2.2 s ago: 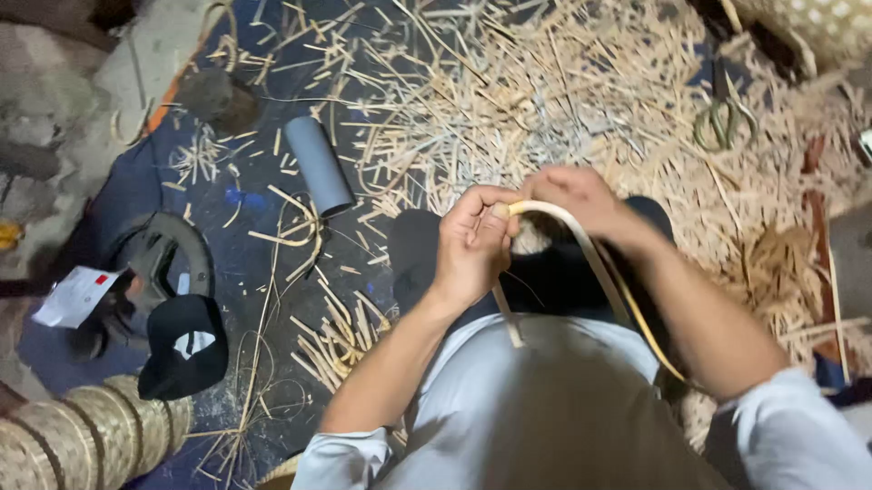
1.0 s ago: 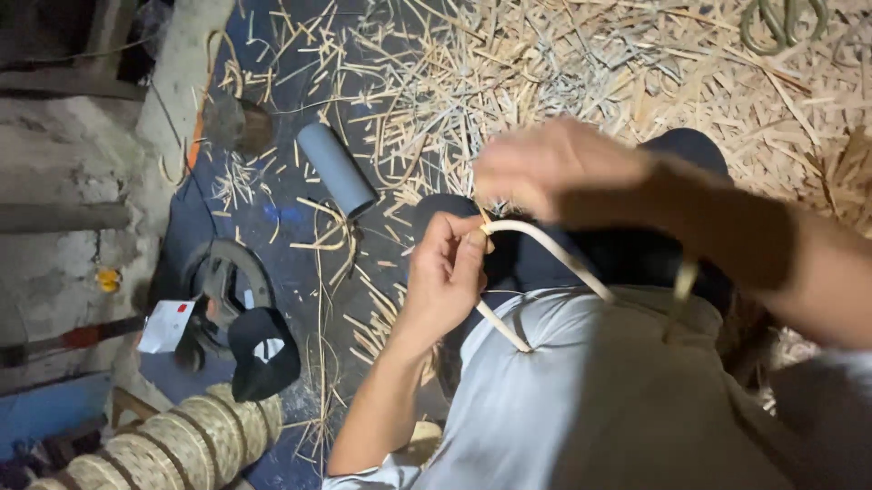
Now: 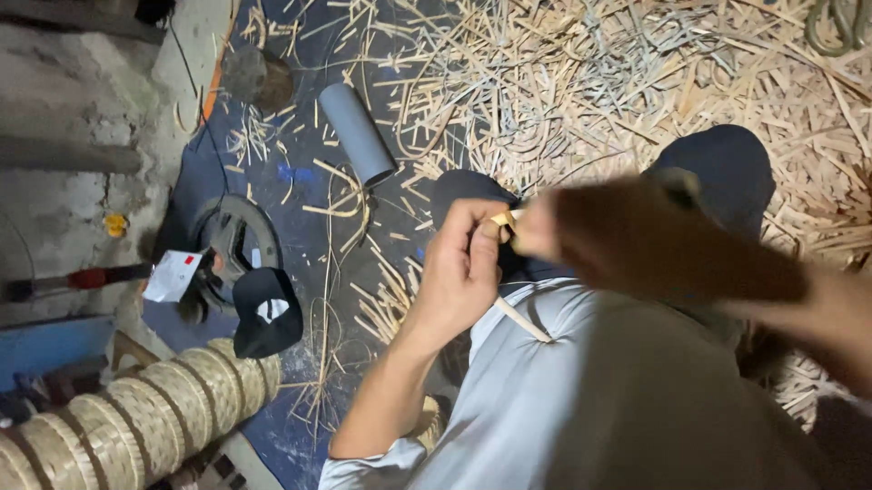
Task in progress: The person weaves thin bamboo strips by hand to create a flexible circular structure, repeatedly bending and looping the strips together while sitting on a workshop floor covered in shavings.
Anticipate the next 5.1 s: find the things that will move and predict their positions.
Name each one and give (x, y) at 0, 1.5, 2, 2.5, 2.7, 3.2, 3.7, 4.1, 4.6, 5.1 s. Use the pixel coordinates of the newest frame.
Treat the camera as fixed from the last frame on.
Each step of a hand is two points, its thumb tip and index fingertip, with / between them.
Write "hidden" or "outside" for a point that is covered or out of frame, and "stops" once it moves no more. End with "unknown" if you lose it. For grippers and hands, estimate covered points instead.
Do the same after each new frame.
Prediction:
U-shaped bent cane rod: (501, 219) (508, 217) (504, 219) (495, 225) (490, 223) (482, 215) (499, 184) (492, 175) (478, 181) (501, 213)
thin yellow bamboo strip: (512, 227) (500, 222) (513, 255) (497, 186) (490, 206) (498, 233) (516, 209) (506, 198) (500, 209) (514, 217)
left hand: (492, 222)/(499, 208) (488, 224)/(498, 211) (486, 226)/(492, 220) (486, 232)/(491, 225) (478, 228)/(478, 225) (472, 217)/(477, 208) (476, 207)/(481, 184) (470, 195)/(474, 173) (459, 193)/(470, 177) (493, 222)/(504, 214)
right hand: (545, 253)/(532, 241) (521, 189)/(512, 183) (545, 296)/(563, 292) (520, 174)/(500, 164) (536, 209)/(529, 186) (521, 270)/(530, 262) (527, 247)/(528, 242) (534, 211)/(525, 190) (520, 245)/(522, 245) (545, 252)/(541, 235)

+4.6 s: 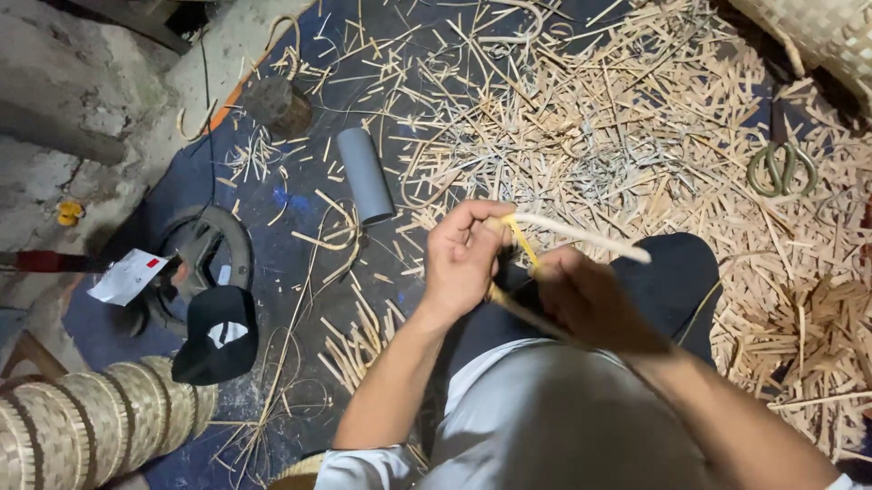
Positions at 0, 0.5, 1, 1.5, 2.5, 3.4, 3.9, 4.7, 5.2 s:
U-shaped bent cane rod: (515, 218) (531, 248) (527, 252) (540, 256) (533, 269) (550, 253) (495, 162) (515, 209) (541, 233)
thin yellow bamboo strip: (526, 248) (541, 253) (530, 237) (538, 277) (537, 283) (547, 270) (541, 218) (521, 224) (533, 245)
left hand: (497, 225)/(508, 213) (524, 254)/(533, 250) (516, 257)/(522, 248) (523, 257)/(533, 251) (524, 270)/(527, 263) (527, 255)/(531, 249) (470, 185)/(476, 171) (495, 220)/(504, 203) (525, 259)/(537, 242)
right hand: (540, 281)/(540, 283) (565, 288)/(562, 273) (542, 221)/(537, 226) (549, 278)/(541, 288) (556, 317)/(563, 308) (584, 316)/(570, 274) (642, 277)/(634, 260) (533, 247)/(533, 266) (549, 259)/(532, 251)

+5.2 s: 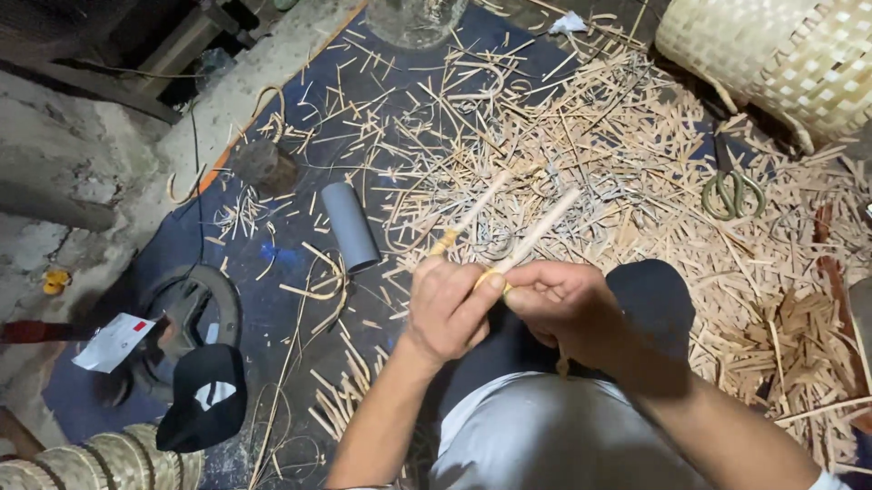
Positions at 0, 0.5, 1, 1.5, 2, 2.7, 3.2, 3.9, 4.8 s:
U-shaped bent cane rod: (501, 269) (494, 245) (337, 190) (417, 224) (527, 361) (540, 357) stops
thin yellow bamboo strip: (499, 282) (501, 266) (457, 245) (506, 256) (532, 224) (571, 200) (548, 278) (656, 244) (695, 250)
left hand: (490, 295)/(498, 277) (475, 257)/(480, 242) (323, 208)/(319, 189) (410, 234)/(411, 225) (555, 309)/(561, 312) (558, 314)/(562, 311) (556, 321)/(563, 317) (548, 324)/(555, 320) (554, 325)/(561, 324)
right hand: (514, 293)/(499, 288) (519, 285)/(513, 298) (572, 302)/(574, 302) (711, 372)/(712, 367) (569, 284)/(566, 291) (586, 284)/(587, 289) (592, 307)/(591, 316) (618, 268)/(617, 287) (585, 294)/(594, 313)

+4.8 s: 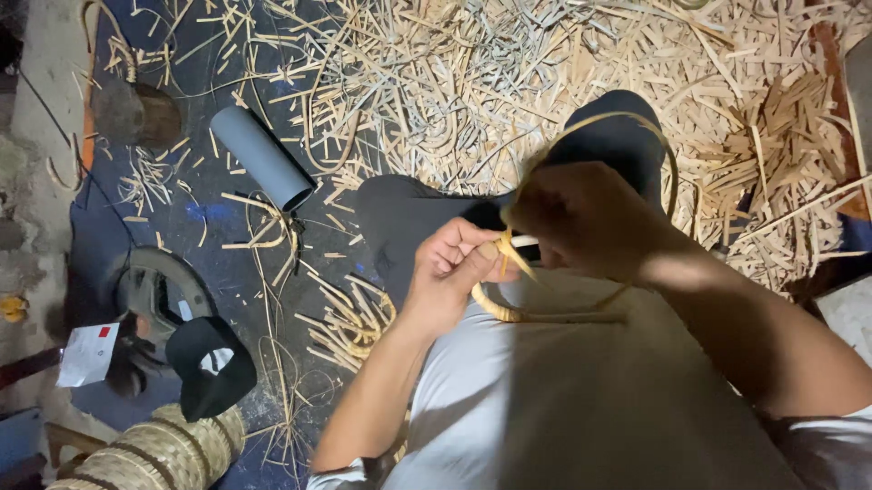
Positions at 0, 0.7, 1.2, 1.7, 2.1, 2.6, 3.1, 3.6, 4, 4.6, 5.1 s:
U-shaped bent cane rod: (478, 293) (474, 248) (454, 180) (343, 119) (135, 59) (295, 102) (337, 164) (379, 183) (365, 176) (360, 150) (355, 164)
thin yellow bamboo strip: (634, 117) (501, 257) (453, 106) (412, 224) (397, 238) (377, 84) (371, 110) (415, 135) (439, 67) (412, 128) (401, 95)
left hand: (489, 246)/(497, 242) (471, 249)/(478, 238) (436, 201)/(435, 187) (330, 141)/(334, 128) (122, 82)/(134, 74) (295, 162)/(262, 145) (326, 182)/(320, 161) (368, 195)/(353, 189) (351, 195)/(345, 180) (353, 175)/(337, 160) (346, 181)/(330, 173)
right hand: (506, 215)/(523, 232) (515, 284)/(529, 255) (462, 236)/(466, 210) (473, 268)/(486, 269) (498, 296)/(497, 289) (409, 20)/(408, 72) (416, 56)/(409, 18) (440, 112)/(434, 85) outside/(470, 4) (435, 107)/(413, 83) (475, 12)/outside

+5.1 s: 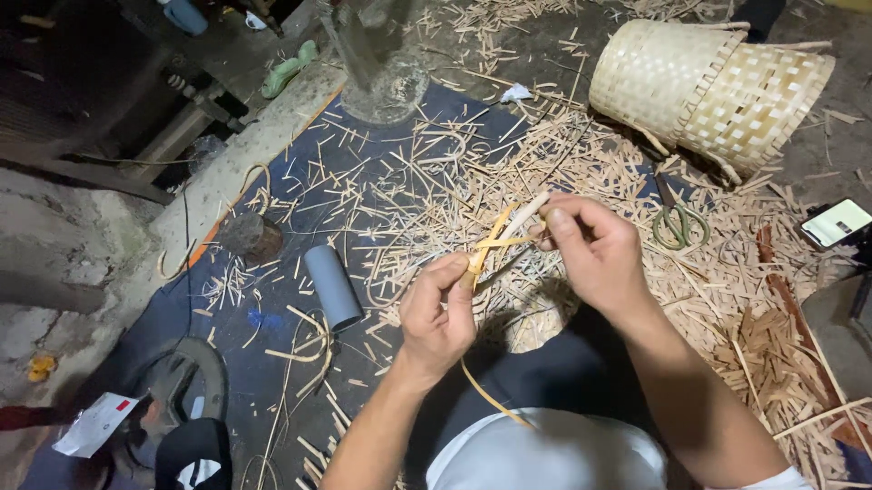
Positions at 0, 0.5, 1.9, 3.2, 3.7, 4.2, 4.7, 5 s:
U-shaped bent cane rod: (476, 264) (479, 263) (451, 241) (474, 289) (499, 285) (500, 307) (504, 318) (510, 314)
thin yellow bamboo strip: (504, 242) (508, 238) (446, 320) (474, 385) (476, 391) (466, 401) (465, 407) (466, 410)
left hand: (465, 274)/(462, 264) (470, 274)/(464, 264) (440, 258)/(438, 247) (487, 292)/(470, 287) (493, 298)/(487, 294) (502, 315)/(501, 292) (502, 329)/(504, 297) (511, 322)/(506, 306)
right hand: (554, 213)/(543, 204) (569, 210)/(555, 207) (453, 396)/(460, 395) (503, 273)/(500, 276) (509, 295)/(508, 293) (519, 314)/(514, 321) (524, 331)/(525, 332) (524, 322)/(522, 334)

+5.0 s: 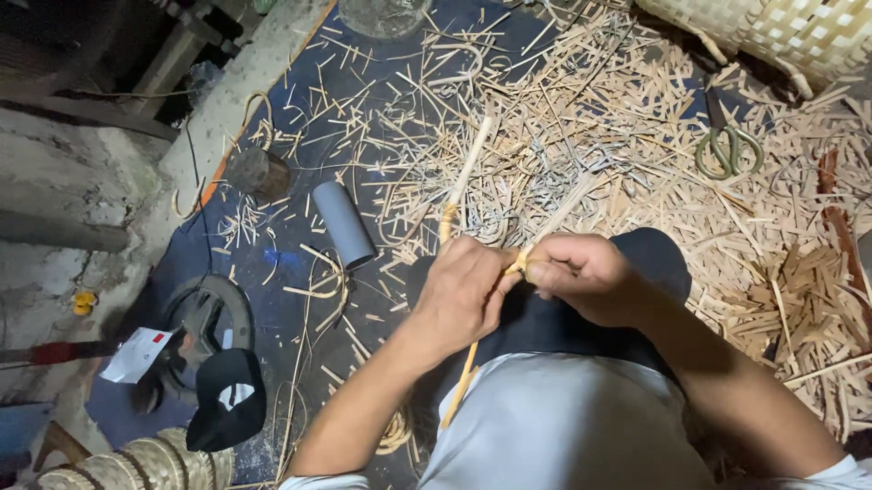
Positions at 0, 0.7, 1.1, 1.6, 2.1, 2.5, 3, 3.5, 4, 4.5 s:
U-shaped bent cane rod: (518, 264) (514, 263) (506, 261) (488, 249) (500, 260) (509, 235) (498, 277) (488, 384) (512, 377) (501, 374)
thin yellow bamboo strip: (469, 365) (469, 350) (472, 357) (428, 359) (472, 384) (477, 370) (510, 389) (516, 411) (525, 407) (566, 336)
left hand: (518, 275)/(512, 258) (502, 269)/(512, 258) (501, 266)/(501, 258) (463, 250)/(478, 244) (484, 284)/(476, 270) (497, 279)/(497, 252) (476, 352)/(509, 333) (473, 382)/(487, 373) (484, 376)/(505, 370) (469, 370)/(490, 367)
right hand: (534, 271)/(532, 283) (535, 265)/(535, 286) (519, 270)/(518, 284) (510, 264)/(505, 256) (517, 256)/(528, 244) (516, 250)/(511, 248) (507, 351)/(512, 336) (522, 394)/(536, 386) (569, 362)/(562, 340) (692, 292)/(693, 280)

